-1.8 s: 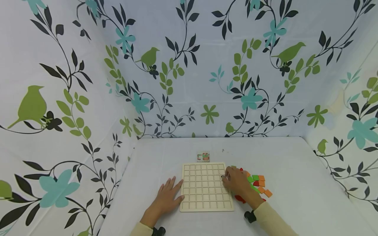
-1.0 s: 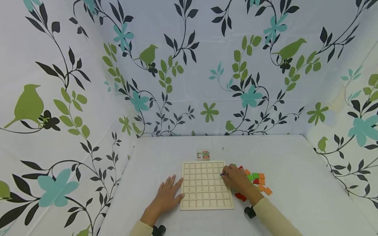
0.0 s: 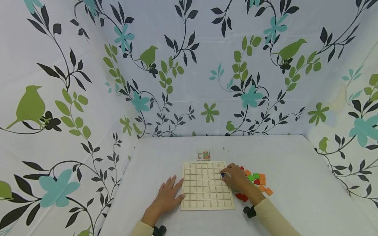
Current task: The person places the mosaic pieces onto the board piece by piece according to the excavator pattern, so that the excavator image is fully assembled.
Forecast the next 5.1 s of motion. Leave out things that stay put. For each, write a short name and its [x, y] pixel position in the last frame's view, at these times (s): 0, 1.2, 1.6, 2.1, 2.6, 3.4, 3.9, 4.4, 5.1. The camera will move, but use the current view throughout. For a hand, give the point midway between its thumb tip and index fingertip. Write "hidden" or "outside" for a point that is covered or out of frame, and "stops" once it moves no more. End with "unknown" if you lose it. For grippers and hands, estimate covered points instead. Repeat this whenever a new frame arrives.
orange square tile: hidden hidden hidden hidden [242, 169] [243, 174] [227, 179] [225, 182] [224, 182]
right hand: [218, 175] [220, 176] [222, 174] [242, 171] [238, 169] [239, 174] [224, 178] [221, 184] [221, 183]

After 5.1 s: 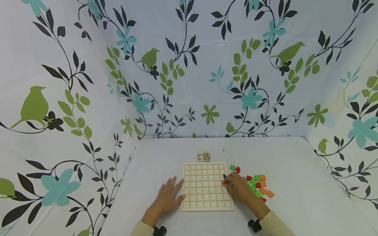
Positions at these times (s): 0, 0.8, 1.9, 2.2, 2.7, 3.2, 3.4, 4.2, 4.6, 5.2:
red quarter-circle tile: [238, 170] [238, 168] [243, 169] [243, 171] [244, 177] [239, 179] [229, 187] [226, 188] stops
right hand: [221, 184] [233, 169] [239, 169] [238, 171] [238, 179] [231, 180] [225, 186] [221, 191] [220, 192] [228, 179]

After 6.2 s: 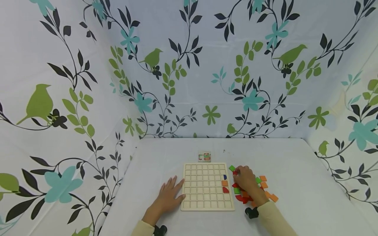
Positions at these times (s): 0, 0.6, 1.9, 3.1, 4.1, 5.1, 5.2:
red quarter-circle tile: [236, 173] [233, 172] [227, 196] stops
right hand: [231, 173] [229, 174] [222, 198] [222, 197] [228, 173] [230, 186] [229, 185]

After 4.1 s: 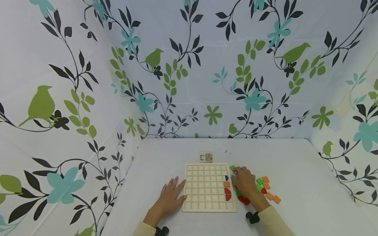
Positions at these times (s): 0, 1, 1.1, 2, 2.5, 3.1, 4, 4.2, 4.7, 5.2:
red quarter-circle tile: hidden [237, 186] [237, 186] [238, 180] [239, 177] [236, 173] [220, 170] [218, 172] stops
right hand: [230, 174] [231, 187] [231, 186] [233, 179] [234, 177] [231, 173] [215, 171] [213, 173] [214, 173] [220, 167]

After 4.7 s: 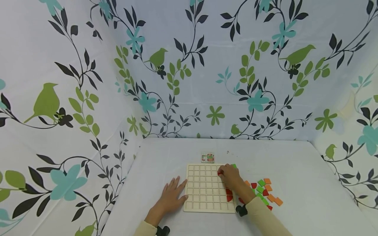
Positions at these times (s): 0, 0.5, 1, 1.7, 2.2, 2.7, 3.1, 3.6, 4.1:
green square tile: [234, 167] [234, 167] [234, 167] [238, 172] [235, 176] [223, 178] stops
right hand: [215, 174] [221, 168] [228, 166] [232, 171] [229, 175] [217, 178] [216, 179] [217, 180] [236, 178]

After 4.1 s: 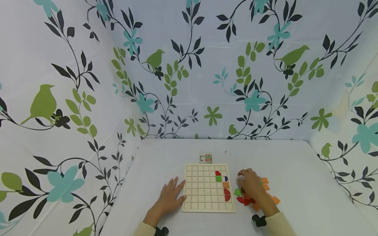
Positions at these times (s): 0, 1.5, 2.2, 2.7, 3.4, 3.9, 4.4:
green square tile: hidden [246, 172] [230, 176] [220, 184] stops
right hand: [234, 178] [241, 172] [225, 176] [215, 185] [215, 186] [222, 184] [245, 187]

